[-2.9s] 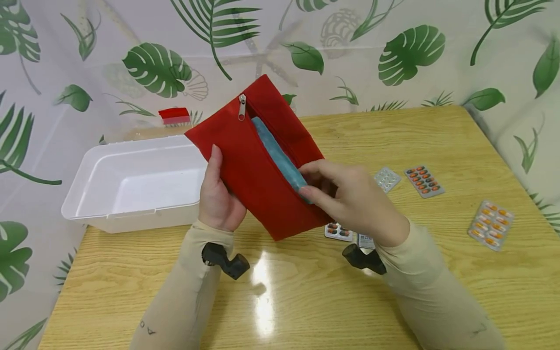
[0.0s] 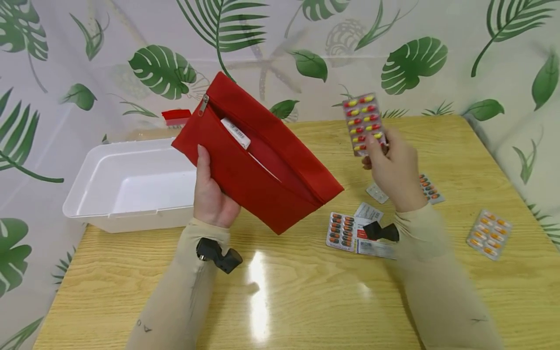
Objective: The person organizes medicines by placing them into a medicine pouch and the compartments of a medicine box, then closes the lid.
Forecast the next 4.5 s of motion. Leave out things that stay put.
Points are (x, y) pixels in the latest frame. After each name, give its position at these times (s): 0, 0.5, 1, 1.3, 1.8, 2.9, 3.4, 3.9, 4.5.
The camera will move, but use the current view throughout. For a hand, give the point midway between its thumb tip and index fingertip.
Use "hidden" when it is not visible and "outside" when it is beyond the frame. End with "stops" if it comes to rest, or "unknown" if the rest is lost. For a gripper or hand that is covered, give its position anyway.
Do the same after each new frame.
red zipper pouch: (254, 156) (260, 163) (250, 165) (255, 164) (271, 172) (262, 158) (263, 160) (268, 166) (275, 168)
red and yellow capsule blister pack: (364, 124) (313, 158) (296, 178) (291, 179) hidden hidden hidden hidden hidden
orange and green capsule blister pack: (428, 189) (428, 189) (428, 189) (428, 189) (428, 189) (428, 189) (429, 187) (443, 140) (357, 173)
left hand: (227, 141) (232, 146) (230, 150) (233, 151) (247, 156) (246, 150) (249, 153) (252, 154) (256, 156)
right hand: (365, 142) (334, 172) (321, 192) (316, 190) (306, 195) (415, 155) (416, 192) (412, 129) (343, 164)

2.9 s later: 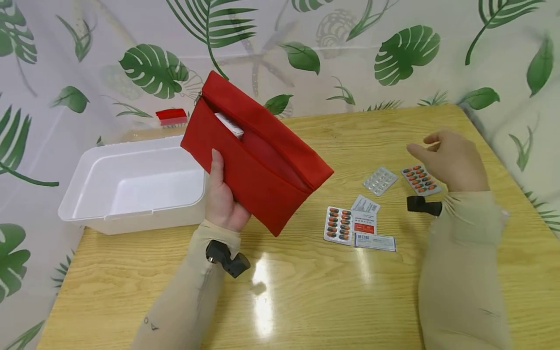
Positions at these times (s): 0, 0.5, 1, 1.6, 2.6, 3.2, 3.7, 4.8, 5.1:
red zipper pouch: (254, 154) (255, 155) (259, 161) (267, 163) (285, 176) (268, 161) (227, 143) (233, 149) (242, 151)
orange and green capsule blister pack: (421, 180) (419, 178) (414, 124) (319, 161) (298, 180) hidden hidden hidden hidden
orange and green capsule blister pack: (339, 225) (339, 225) (339, 225) (339, 225) (339, 225) (339, 225) (339, 225) (345, 152) (356, 138)
left hand: (237, 146) (240, 148) (242, 150) (247, 151) (277, 165) (249, 150) (210, 142) (214, 147) (229, 148)
right hand: (409, 146) (411, 184) (403, 120) (332, 157) (303, 182) (326, 175) (338, 197) (353, 153) (364, 140)

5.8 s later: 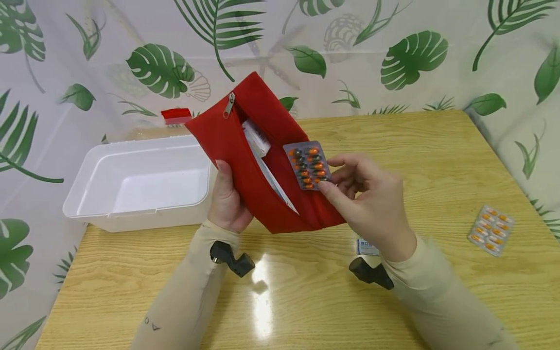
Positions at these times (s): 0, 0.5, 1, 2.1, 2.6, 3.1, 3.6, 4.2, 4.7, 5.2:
red zipper pouch: (263, 158) (267, 164) (271, 167) (276, 168) (277, 168) (263, 161) (286, 138) (315, 166) (315, 154) (340, 147)
orange and green capsule blister pack: (308, 165) (298, 178) (302, 176) (297, 182) hidden hidden hidden hidden hidden hidden
left hand: (247, 157) (257, 160) (262, 163) (268, 164) (269, 162) (253, 154) (242, 144) (265, 160) (275, 168) (312, 194)
right hand: (329, 176) (316, 186) (321, 184) (310, 192) (324, 189) (336, 173) (357, 142) (376, 134) (342, 174) (313, 200)

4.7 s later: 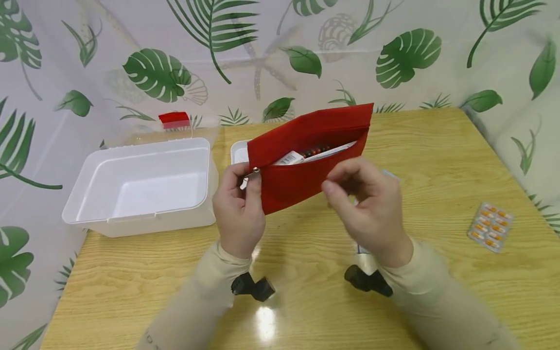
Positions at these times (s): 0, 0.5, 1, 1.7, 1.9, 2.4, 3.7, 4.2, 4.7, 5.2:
red zipper pouch: (308, 156) (333, 149) (336, 161) (314, 186) (309, 182) (268, 177) (266, 176) (147, 149) (111, 168) (161, 188)
white medicine box with clear lid: (142, 187) (142, 187) (142, 187) (142, 187) (142, 187) (142, 187) (142, 187) (142, 187) (150, 202) (180, 201)
left hand: (269, 170) (305, 196) (301, 195) (278, 193) (249, 180) (184, 164) (222, 160) (112, 135) (85, 155) (137, 170)
right hand: (335, 175) (306, 201) (304, 202) (322, 202) (336, 193) (372, 170) (338, 156) (261, 198) (227, 205) (265, 211)

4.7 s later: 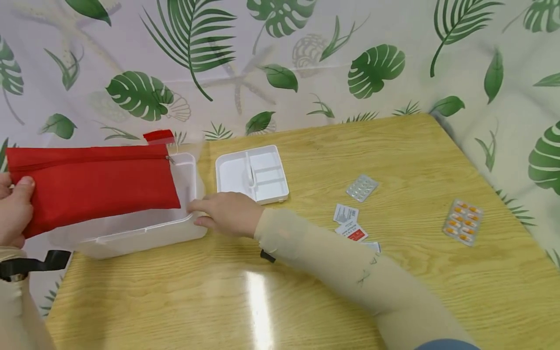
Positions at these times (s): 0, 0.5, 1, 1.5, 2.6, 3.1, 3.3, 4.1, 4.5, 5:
red zipper pouch: (95, 185) (143, 202) (192, 200) (200, 202) (268, 201) stops
white medicine box with clear lid: (131, 214) (161, 211) (211, 202) (210, 201) (210, 202) (212, 202) (212, 202) (219, 200) (248, 197) (262, 197)
white compartment tray: (251, 176) (251, 176) (251, 176) (251, 176) (251, 176) (251, 176) (297, 167) (325, 139) (304, 126) (282, 145)
left hand: (68, 173) (121, 185) (173, 184) (202, 199) (213, 219) (214, 221) (221, 212) (264, 228) (288, 223) (245, 177)
right hand: (211, 215) (248, 219) (281, 224) (285, 223) (285, 222) (287, 209) (308, 175) (341, 149) (319, 141) (294, 159)

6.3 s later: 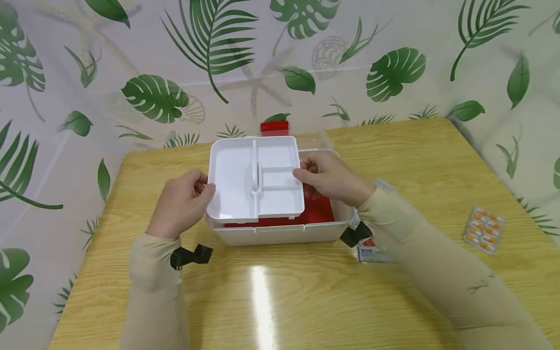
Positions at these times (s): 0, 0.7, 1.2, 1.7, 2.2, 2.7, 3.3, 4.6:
white compartment tray: (255, 179) (255, 182) (254, 185) (253, 190) stops
silver blister pack of white tablets: (384, 186) (384, 186) (384, 186) (384, 186) (384, 186) (384, 186) (384, 193) (315, 153)
right hand: (305, 177) (303, 177) (303, 180) (301, 188) (313, 178) (396, 174) (384, 189) (336, 140)

